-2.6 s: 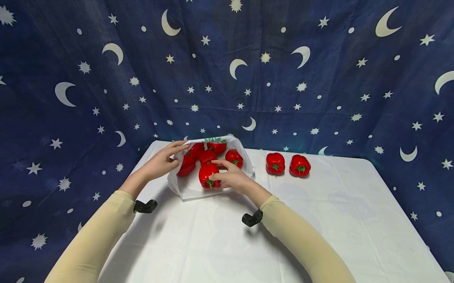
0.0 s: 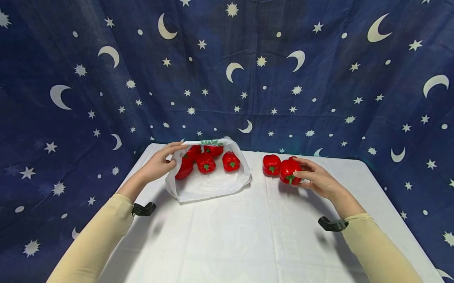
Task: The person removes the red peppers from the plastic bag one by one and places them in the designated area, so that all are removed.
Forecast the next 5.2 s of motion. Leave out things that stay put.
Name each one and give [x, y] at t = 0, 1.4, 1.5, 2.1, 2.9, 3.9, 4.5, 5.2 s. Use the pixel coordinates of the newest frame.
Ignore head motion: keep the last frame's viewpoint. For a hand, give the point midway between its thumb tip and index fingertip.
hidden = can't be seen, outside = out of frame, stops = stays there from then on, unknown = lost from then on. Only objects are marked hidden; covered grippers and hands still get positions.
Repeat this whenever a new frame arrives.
red bell pepper: [290, 171] [321, 166] [322, 167] [321, 169] stops
right hand: [296, 166] [326, 159] [327, 160] [327, 164] [326, 164] [328, 163] [330, 162] [344, 159]

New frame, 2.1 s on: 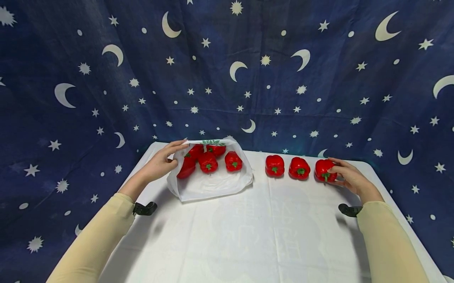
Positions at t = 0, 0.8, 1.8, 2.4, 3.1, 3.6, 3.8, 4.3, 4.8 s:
right hand: [331, 165] [331, 165] [333, 164] [334, 164] [349, 161] [335, 151] [327, 150] [304, 155] [276, 161]

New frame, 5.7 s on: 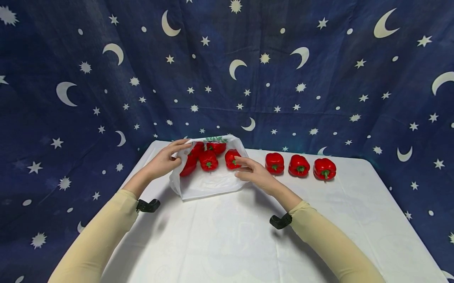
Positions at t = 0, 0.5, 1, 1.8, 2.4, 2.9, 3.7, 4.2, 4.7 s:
red bell pepper: [209, 160] [209, 160] [209, 160] [208, 161] [209, 160] [208, 163] [210, 174] stops
right hand: [236, 167] [221, 164] [213, 162] [211, 159] [210, 153] [210, 156] [212, 168] stops

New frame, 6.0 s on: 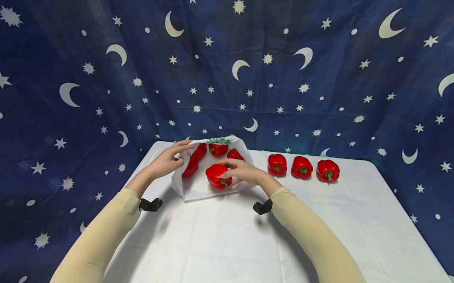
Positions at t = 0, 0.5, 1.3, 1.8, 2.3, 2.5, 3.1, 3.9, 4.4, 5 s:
red bell pepper: [219, 176] [237, 173] [284, 165] [307, 162] [320, 162] [325, 160] [343, 161] [357, 168] [356, 173] [356, 175]
right hand: [220, 170] [241, 166] [290, 158] [315, 155] [328, 154] [334, 152] [353, 154] [366, 159] [367, 166] [366, 167]

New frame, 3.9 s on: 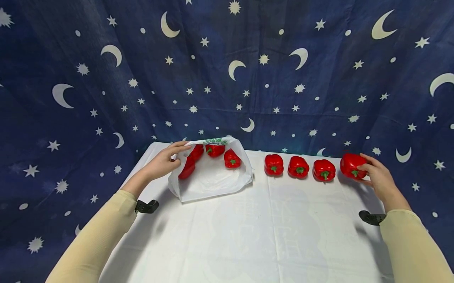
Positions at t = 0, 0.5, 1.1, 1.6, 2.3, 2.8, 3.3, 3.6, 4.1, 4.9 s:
right hand: [362, 158] [362, 164] [362, 166] [363, 166] [372, 163] [368, 153] [342, 148] [325, 149] [293, 156] [250, 177]

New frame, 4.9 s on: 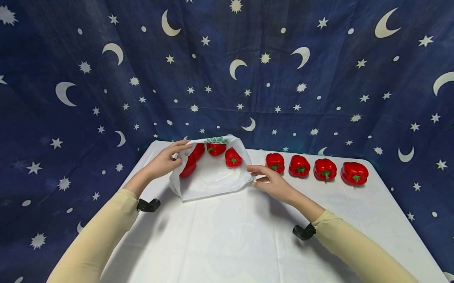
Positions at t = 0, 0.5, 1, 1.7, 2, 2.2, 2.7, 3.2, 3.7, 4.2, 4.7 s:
red bell pepper: [188, 167] [188, 167] [188, 167] [188, 167] [188, 167] [188, 167] [187, 166] [185, 166] [188, 168] [201, 173] [211, 177]
right hand: [251, 176] [222, 183] [209, 172] [200, 167] [197, 165] [194, 164] [187, 163] [183, 165] [189, 166] [202, 172] [213, 174]

